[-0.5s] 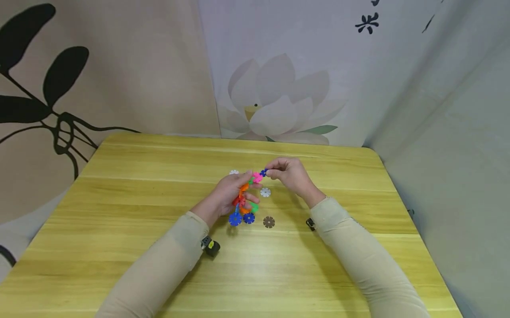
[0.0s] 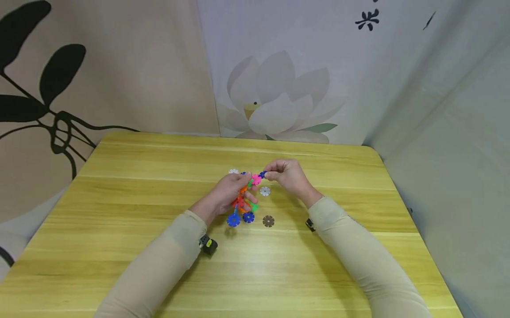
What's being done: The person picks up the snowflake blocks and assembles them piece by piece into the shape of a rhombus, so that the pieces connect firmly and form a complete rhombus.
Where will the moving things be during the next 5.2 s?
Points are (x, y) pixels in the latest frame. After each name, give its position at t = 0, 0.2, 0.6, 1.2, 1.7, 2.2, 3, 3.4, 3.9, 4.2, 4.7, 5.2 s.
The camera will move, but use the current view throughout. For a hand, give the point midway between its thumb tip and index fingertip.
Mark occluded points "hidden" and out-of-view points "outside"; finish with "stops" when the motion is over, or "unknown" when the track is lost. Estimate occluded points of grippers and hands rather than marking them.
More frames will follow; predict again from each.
multicolored snowflake block assembly: (241, 194) (240, 195) (241, 195) (233, 188) (237, 189) (239, 191) (234, 204) (234, 201) (226, 195) (223, 192) (226, 192) (229, 195)
dark blue snowflake block: (262, 175) (262, 174) (261, 174) (252, 166) (256, 169) (259, 170) hidden hidden (242, 176) (238, 171) (241, 171) (247, 174)
white snowflake block: (265, 191) (265, 191) (265, 191) (263, 190) (270, 165) (267, 165) (259, 178) (259, 175) (248, 169) (242, 164) (247, 166) (256, 170)
dark blue snowflake block: (244, 173) (244, 173) (244, 173) (244, 173) (244, 173) (244, 173) (244, 173) (244, 173) (244, 173) (244, 173) (257, 186) (262, 186)
left hand: (249, 180) (248, 180) (249, 180) (237, 168) (242, 171) (246, 173) (251, 185) (252, 179) (239, 171) (236, 167) (239, 168) (243, 170)
right hand: (259, 173) (258, 173) (258, 173) (256, 190) (267, 166) (263, 164) (255, 177) (254, 176) (258, 178) (244, 177) (254, 189) (253, 186)

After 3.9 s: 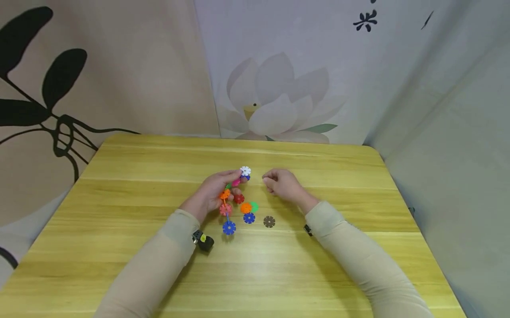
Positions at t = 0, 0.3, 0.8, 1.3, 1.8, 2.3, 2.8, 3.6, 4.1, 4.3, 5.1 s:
multicolored snowflake block assembly: (226, 196) (224, 193) (226, 193) (229, 196) (230, 196) (236, 197) (237, 200) (244, 201) (239, 198) (222, 194) (231, 197)
dark blue snowflake block: (241, 178) (238, 173) (241, 172) (247, 175) (247, 176) (248, 175) (246, 178) (246, 176) (239, 173) (224, 170) (232, 172)
white snowflake block: (245, 171) (241, 166) (245, 167) (251, 170) (251, 171) (251, 169) (250, 168) (249, 169) (242, 166) (228, 163) (235, 165)
dark blue snowflake block: (246, 178) (246, 178) (257, 187) (262, 187) (263, 183) (257, 177) (252, 174) (251, 175) (244, 172) (230, 169) (238, 172)
red snowflake block: (239, 199) (239, 199) (239, 199) (239, 199) (239, 199) (239, 199) (239, 199) (239, 199) (239, 199) (239, 199) (258, 175)
left hand: (239, 172) (236, 169) (239, 169) (243, 171) (243, 169) (244, 169) (247, 163) (243, 164) (237, 161) (227, 158) (234, 161)
right hand: (258, 179) (245, 178) (254, 190) (254, 187) (260, 184) (253, 179) (251, 178) (247, 180) (244, 173) (244, 182) (254, 176)

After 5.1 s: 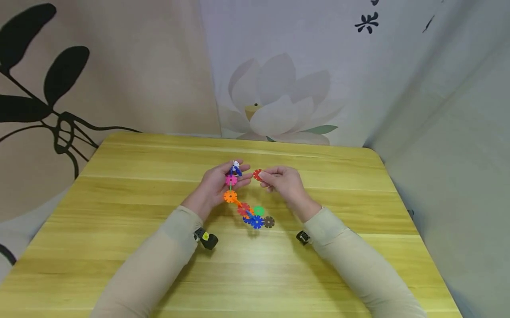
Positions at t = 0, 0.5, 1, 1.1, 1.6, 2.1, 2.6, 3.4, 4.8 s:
multicolored snowflake block assembly: (231, 196) (235, 198) (237, 199) (238, 200) (241, 198) (214, 191) (219, 194) (240, 195) (239, 197)
dark blue snowflake block: (233, 171) (236, 173) (238, 173) (240, 174) (238, 173) (210, 166) (214, 171) (233, 171) (234, 173)
white snowflake block: (236, 164) (240, 165) (242, 165) (243, 166) (241, 166) (214, 159) (217, 164) (236, 162) (237, 164)
dark blue snowflake block: (238, 171) (242, 172) (243, 173) (245, 174) (243, 172) (216, 165) (220, 169) (239, 168) (239, 171)
red snowflake block: (258, 175) (248, 180) (249, 180) (249, 181) (248, 179) (222, 170) (226, 175) (245, 173) (245, 177)
white snowflake block: (235, 173) (235, 173) (235, 173) (235, 173) (235, 173) (235, 173) (249, 181) stops
left hand: (234, 160) (237, 161) (239, 162) (240, 163) (240, 161) (215, 154) (217, 159) (236, 158) (238, 162)
right hand: (255, 175) (246, 180) (246, 178) (246, 179) (246, 176) (246, 180) (243, 184) (251, 183) (248, 185)

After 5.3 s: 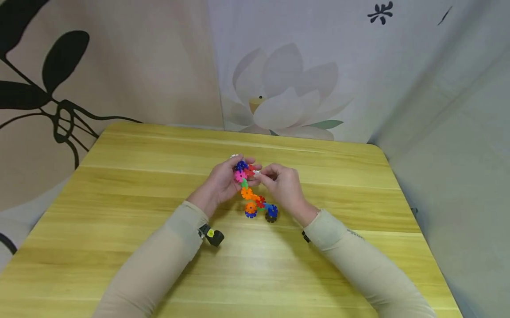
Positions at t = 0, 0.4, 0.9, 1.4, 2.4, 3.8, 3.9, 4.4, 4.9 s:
multicolored snowflake block assembly: (247, 193) (249, 195) (236, 185) (231, 185) (239, 189) (244, 183) stops
dark blue snowflake block: (238, 169) (239, 174) (221, 165) (221, 164) hidden hidden hidden hidden hidden
white snowflake block: (235, 156) (234, 163) (216, 155) (217, 153) (226, 161) stops
dark blue snowflake block: (243, 165) (244, 170) (227, 162) (227, 161) (232, 165) stops
red snowflake block: (249, 171) (251, 174) (235, 165) (234, 164) hidden (241, 160) (242, 160) hidden hidden
white snowflake block: (257, 172) (257, 176) (244, 166) (241, 166) (250, 174) (251, 165) stops
green snowflake block: (263, 206) (263, 206) (263, 206) (260, 197) (255, 179) (259, 170) stops
left hand: (245, 158) (250, 166) (233, 155) (229, 153) (246, 168) (245, 159) (246, 159) (245, 158) (248, 161)
right hand: (253, 177) (254, 177) (261, 180) (259, 208) (252, 174) (256, 167) stops

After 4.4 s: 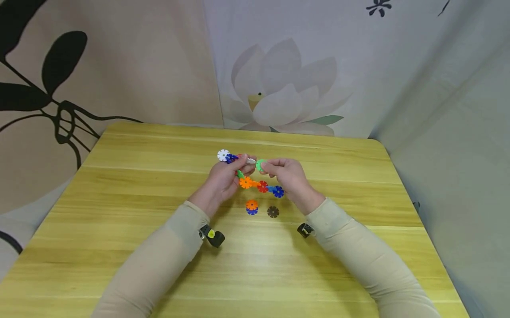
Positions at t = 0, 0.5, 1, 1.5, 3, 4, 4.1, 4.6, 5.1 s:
white snowflake block: (223, 155) (225, 156) (223, 156) (218, 155) (216, 153) (221, 155) (222, 156) (221, 155) (224, 168)
dark blue snowflake block: (231, 158) (233, 159) (231, 158) (227, 157) (225, 155) (230, 158) (230, 158) (234, 161) (233, 169)
red snowflake block: hidden hidden hidden (236, 157) (234, 154) (239, 156) (239, 157) (243, 161) (242, 168)
orange snowflake block: (252, 205) (252, 205) (252, 205) (252, 205) (276, 170) (262, 170) (262, 170) (265, 168) (264, 173)
left hand: (245, 155) (248, 158) (246, 157) (242, 158) (242, 155) (247, 157) (247, 157) (239, 151) (231, 157)
right hand: (256, 164) (256, 165) (253, 166) (264, 165) (270, 174) (258, 176) (257, 176) (261, 175) (261, 178)

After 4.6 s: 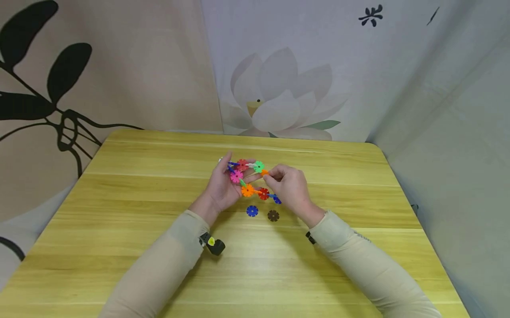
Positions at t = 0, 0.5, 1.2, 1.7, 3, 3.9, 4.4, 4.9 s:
multicolored snowflake block assembly: (247, 185) (247, 189) (251, 203) stops
dark blue snowflake block: (231, 170) (231, 178) (240, 207) (240, 211) stops
white snowflake block: (222, 160) (225, 172) (231, 205) (231, 212) stops
dark blue snowflake block: (233, 165) (233, 173) (239, 200) (237, 206) stops
red snowflake block: (242, 165) (241, 173) (243, 194) (241, 201) stops
white snowflake block: (251, 165) (249, 172) (248, 189) (246, 193) stops
green snowflake block: (259, 167) (257, 173) (254, 183) (252, 187) (250, 183) stops
orange snowflake block: (265, 172) (264, 177) (262, 184) (259, 186) (260, 179) (260, 181) stops
left hand: (239, 156) (231, 161) (249, 182) (252, 185) (249, 180) stops
right hand: (261, 178) (261, 182) (259, 186) (256, 187) (258, 180) (256, 184) (255, 183) (252, 185)

